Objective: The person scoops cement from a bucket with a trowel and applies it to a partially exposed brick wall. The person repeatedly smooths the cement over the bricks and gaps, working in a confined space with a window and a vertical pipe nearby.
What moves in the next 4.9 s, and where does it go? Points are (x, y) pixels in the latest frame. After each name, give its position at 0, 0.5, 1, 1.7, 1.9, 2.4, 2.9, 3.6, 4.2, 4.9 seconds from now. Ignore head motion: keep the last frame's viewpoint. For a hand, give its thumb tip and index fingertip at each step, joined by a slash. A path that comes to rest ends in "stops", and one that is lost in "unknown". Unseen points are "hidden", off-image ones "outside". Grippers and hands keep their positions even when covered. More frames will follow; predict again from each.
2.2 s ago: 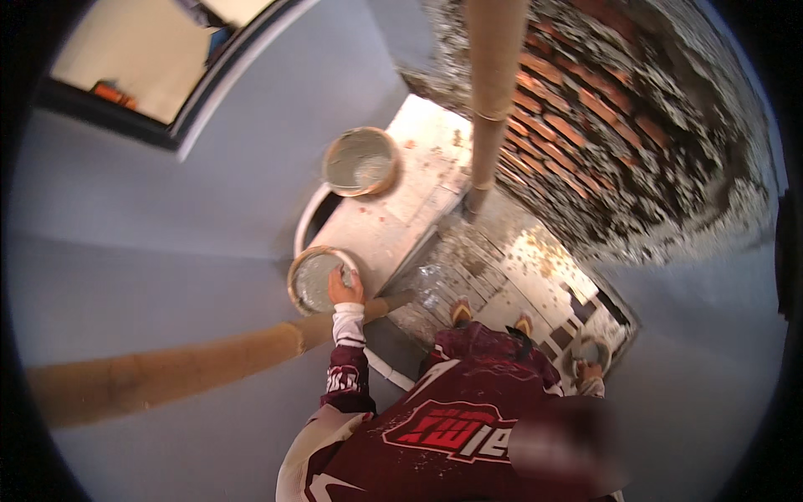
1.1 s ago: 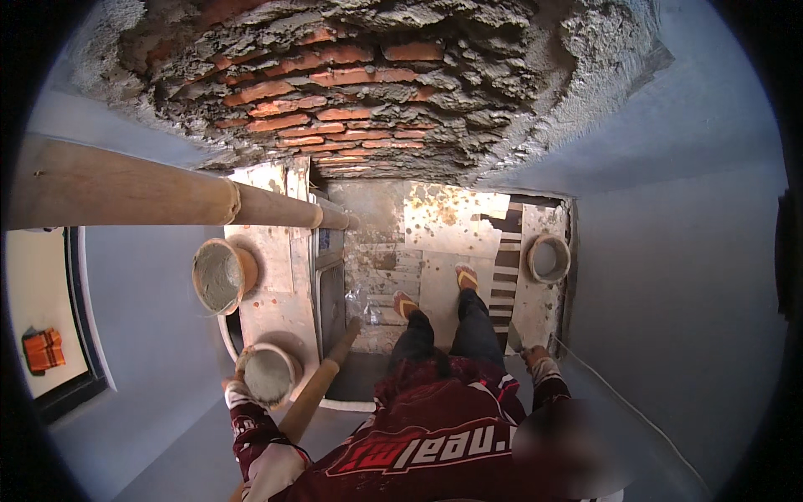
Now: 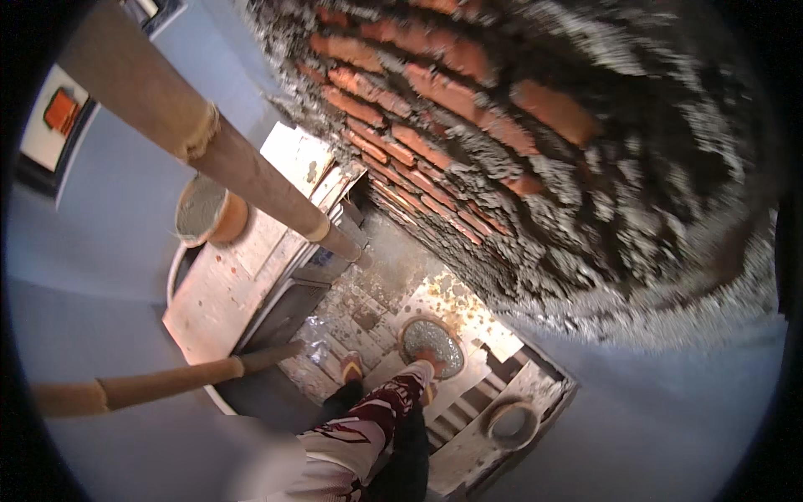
orange bucket lined with cement: (208, 211) (208, 211) (208, 211) (208, 211) (208, 211) (203, 223) (183, 287) stops
trowel with wooden handle: (465, 431) (473, 405) (446, 370) stops
stained plywood board: (286, 176) (286, 176) (286, 176) (286, 176) (286, 176) (286, 176) (286, 176) (282, 208) (251, 206) (164, 302)
left hand: (447, 365)/(432, 351) (432, 354)/(422, 351) (354, 480)/(341, 458) (203, 277)/(187, 276) (179, 226)/(151, 238) (188, 249)/(182, 259) (196, 319)/(202, 323) (263, 263)/(251, 286) (215, 248)/(230, 259) (138, 375)/(157, 381)
right hand: (455, 475)/(462, 472) (478, 429)/(485, 420) (442, 427)/(448, 424) (410, 436)/(418, 451) (414, 446)/(426, 459) (418, 465)/(435, 475) (418, 438)/(433, 443) (433, 462)/(447, 467) (431, 454)/(440, 460) (467, 428)/(472, 429)

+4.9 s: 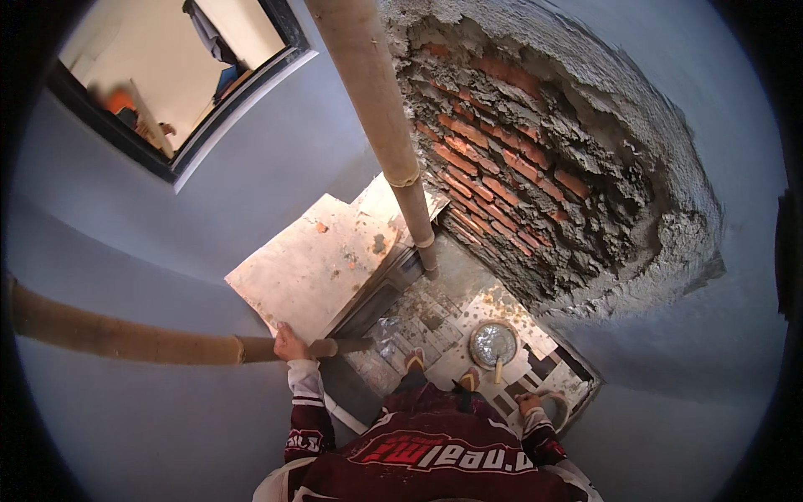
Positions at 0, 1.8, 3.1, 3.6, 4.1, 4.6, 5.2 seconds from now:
orange bucket of wet cement: (493, 344) hidden (456, 346) (413, 337) (439, 334) (449, 336) (470, 322)
trowel with wooden handle: (498, 361) hidden (466, 368) (430, 348) (452, 346) (461, 350) (482, 339)
stained plywood board: (314, 270) (493, 314) (520, 337) (478, 293) (475, 287) (479, 287) (480, 282)
left hand: (278, 321)/(294, 329) (433, 327)/(430, 335) (465, 363)/(453, 371) (417, 351)/(407, 360) (435, 351)/(426, 358) (451, 355)/(439, 359) (484, 348)/(469, 349)
right hand: (516, 397)/(519, 400) (543, 364)/(530, 367) (544, 407)/(538, 408) (492, 341)/(487, 343) (491, 331)/(493, 332) (492, 330)/(500, 339) (493, 427)/(498, 429)

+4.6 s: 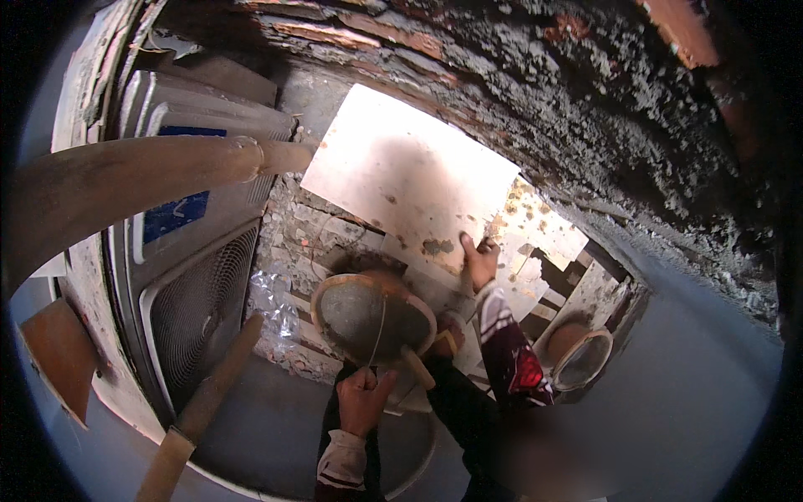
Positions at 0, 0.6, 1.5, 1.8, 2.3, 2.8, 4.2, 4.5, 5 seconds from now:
orange bucket of wet cement: (373, 318) (412, 301) (440, 253) (449, 255) (452, 265) (446, 259) (425, 261) (392, 302) (333, 313)
trowel with wooden handle: (410, 358) (460, 352) (474, 294) (482, 300) (483, 309) (476, 299) (511, 324) (508, 317) (450, 286)
stained plywood board: (409, 174) (407, 165) (407, 165) (405, 165) (389, 161) (401, 171) stops
left hand: (391, 375)/(368, 393) (473, 381)/(433, 383) (341, 222)/(336, 232) (359, 205)/(328, 184) (366, 209)/(326, 185) (341, 229)/(316, 211) (458, 315)/(436, 316) (416, 347)/(400, 358) (357, 344)/(341, 357)
right hand: (463, 237)/(480, 242) (504, 405)/(511, 398) (508, 274)/(511, 267) (525, 218)/(506, 222) (511, 203)/(491, 209) (528, 231)/(510, 234) (513, 370)/(516, 362) (519, 362)/(516, 366) (468, 289)/(473, 307)

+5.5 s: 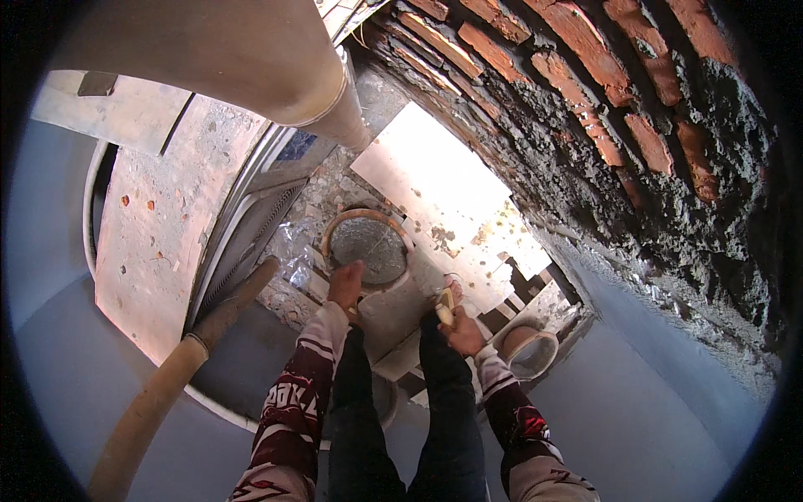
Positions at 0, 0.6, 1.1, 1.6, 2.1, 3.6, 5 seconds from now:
trowel with wooden handle: (438, 294) (389, 266) (397, 266) (412, 263) (395, 266) (411, 266) (389, 261)
left hand: (363, 262)/(359, 276) (336, 231)/(330, 246) (325, 287)/(322, 292) (366, 417)/(346, 402) (357, 405)/(337, 388) (383, 402)/(365, 389) (388, 422)/(368, 410)
right hand: (443, 321)/(451, 313) (389, 276)/(395, 270) (408, 295)/(410, 277) (417, 291)/(424, 286) (399, 289)/(405, 273) (435, 296)/(439, 283) (392, 272)/(401, 265)

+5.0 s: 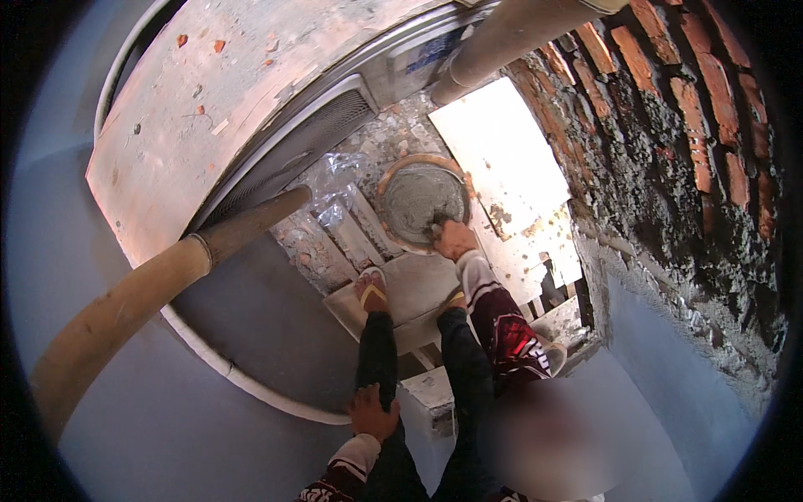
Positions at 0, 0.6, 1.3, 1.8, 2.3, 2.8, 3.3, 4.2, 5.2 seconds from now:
trowel with wooden handle: (438, 225) (451, 255) (578, 260) (609, 226) (569, 285) (617, 286) (459, 213) (457, 283) (637, 260)
right hand: (439, 237)/(448, 232) (478, 289)/(481, 280) (588, 284)/(596, 281) (609, 255)/(617, 252) (584, 317)/(589, 302) (623, 317)/(622, 319) (468, 231)/(470, 228) (485, 311)/(486, 304) (637, 294)/(644, 291)

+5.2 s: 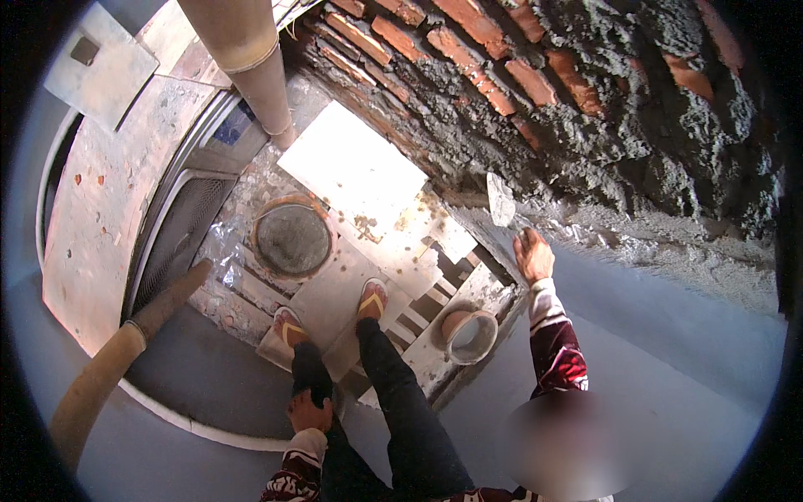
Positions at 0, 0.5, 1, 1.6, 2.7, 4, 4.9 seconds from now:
trowel with wooden handle: (504, 210) (561, 231) (563, 224) (329, 223) (314, 255) (499, 221) (328, 260)
right hand: (516, 240)/(525, 235) (564, 271)/(574, 265) (568, 278)/(564, 282) (336, 239)/(344, 241) (317, 260)/(329, 254) (512, 245)/(511, 249) (345, 278)/(347, 266)

